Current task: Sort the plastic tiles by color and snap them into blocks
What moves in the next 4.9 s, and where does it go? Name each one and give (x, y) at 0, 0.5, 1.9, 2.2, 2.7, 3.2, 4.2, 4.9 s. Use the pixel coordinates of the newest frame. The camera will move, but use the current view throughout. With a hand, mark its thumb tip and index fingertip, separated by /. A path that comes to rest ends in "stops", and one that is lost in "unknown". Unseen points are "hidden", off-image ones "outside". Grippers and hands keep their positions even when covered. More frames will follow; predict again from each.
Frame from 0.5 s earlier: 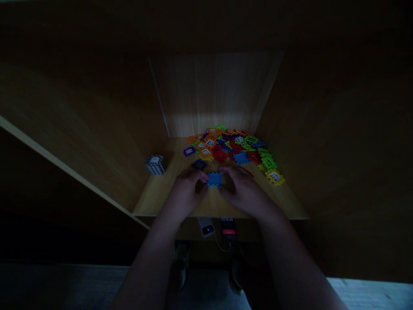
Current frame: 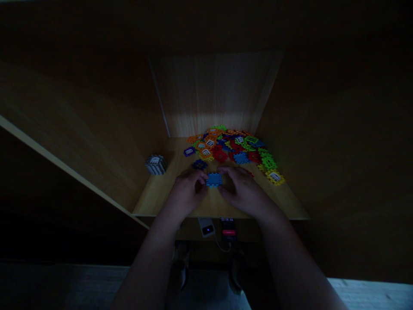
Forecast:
light blue tile: (241, 158) (241, 158) (233, 168) (233, 168) (229, 163) (214, 176) stops
right hand: (221, 187)/(217, 172) (224, 176)/(225, 169) (237, 173)/(238, 174) (237, 174)/(237, 173) (232, 172)/(235, 165) (220, 183)/(221, 172) stops

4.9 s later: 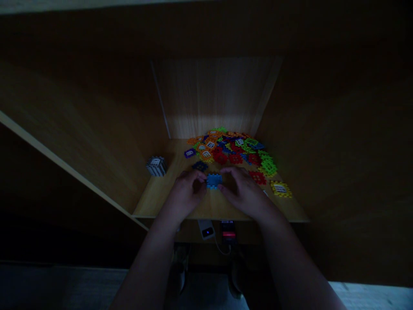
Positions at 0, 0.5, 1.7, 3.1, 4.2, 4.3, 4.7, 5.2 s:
light blue tile: hidden hidden hidden hidden (236, 164) (234, 166) (229, 170) (229, 169)
left hand: (202, 184)/(207, 181) (194, 180)/(199, 175) (196, 181)/(200, 177) stops
right hand: (221, 185)/(220, 173) (240, 168)/(236, 168) (228, 175)/(226, 179) (245, 147)/(251, 154) (238, 173)/(237, 176) (235, 176)/(234, 177) (233, 177)/(231, 174) (239, 175)/(234, 169)

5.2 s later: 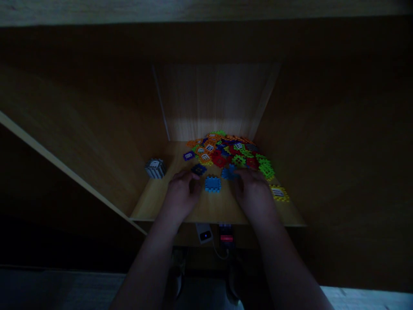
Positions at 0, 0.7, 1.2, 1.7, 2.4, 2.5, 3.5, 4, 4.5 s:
light blue tile: (228, 172) (230, 175) (228, 175) (229, 173) (213, 182) (212, 182) (212, 182) (227, 175) (225, 170)
right hand: (237, 179)/(233, 173) (233, 183)/(232, 177) (234, 182)/(233, 179) (232, 179)/(232, 177) (220, 189)/(219, 187) (219, 188)/(219, 187) (222, 185)/(221, 184) (230, 182)/(228, 179) (229, 178)/(232, 171)

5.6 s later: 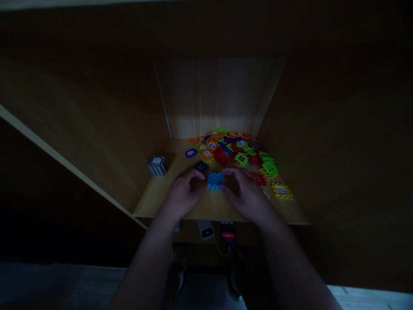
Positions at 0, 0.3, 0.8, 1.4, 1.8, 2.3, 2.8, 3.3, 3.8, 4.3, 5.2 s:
light blue tile: hidden hidden hidden hidden hidden hidden hidden (226, 135) (225, 161) (211, 170) (216, 177)
left hand: (201, 183)/(205, 181) (201, 183)/(205, 181) (200, 183)/(205, 181) (200, 182)/(205, 181) (201, 183)/(205, 181) (201, 182)/(205, 181) (200, 183)/(205, 181) (201, 183)/(205, 181) (206, 175)/(207, 170) (207, 173)/(203, 166) (206, 181)/(205, 175)
right hand: (223, 186)/(222, 173) (223, 186)/(222, 172) (220, 187)/(220, 174) (218, 190)/(223, 167) (218, 189)/(223, 168) (228, 156)/(226, 154) (219, 151)/(214, 148) (230, 141)/(226, 138) (234, 174)/(229, 169) (218, 184)/(212, 178) (224, 184)/(223, 178)

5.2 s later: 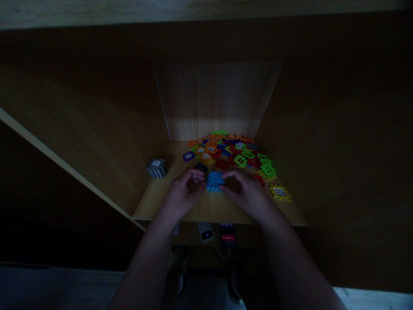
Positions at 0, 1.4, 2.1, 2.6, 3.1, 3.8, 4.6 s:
left hand: (205, 184)/(204, 177) (205, 188)/(207, 183) (206, 189)/(207, 183) (207, 189)/(207, 182) (209, 189)/(207, 180) (208, 187)/(207, 180) (201, 175)/(200, 179)

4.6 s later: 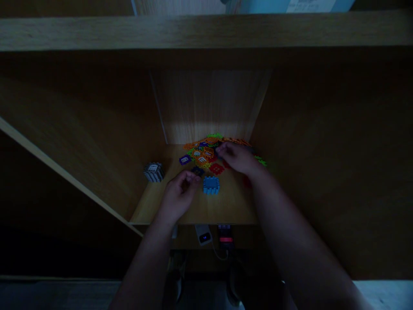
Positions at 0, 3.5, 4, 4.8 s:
stack of light blue tiles: (211, 186) (149, 188) stops
right hand: (217, 152)/(218, 153) (146, 199)/(157, 179) (156, 194)/(162, 181) (227, 188)/(222, 174)

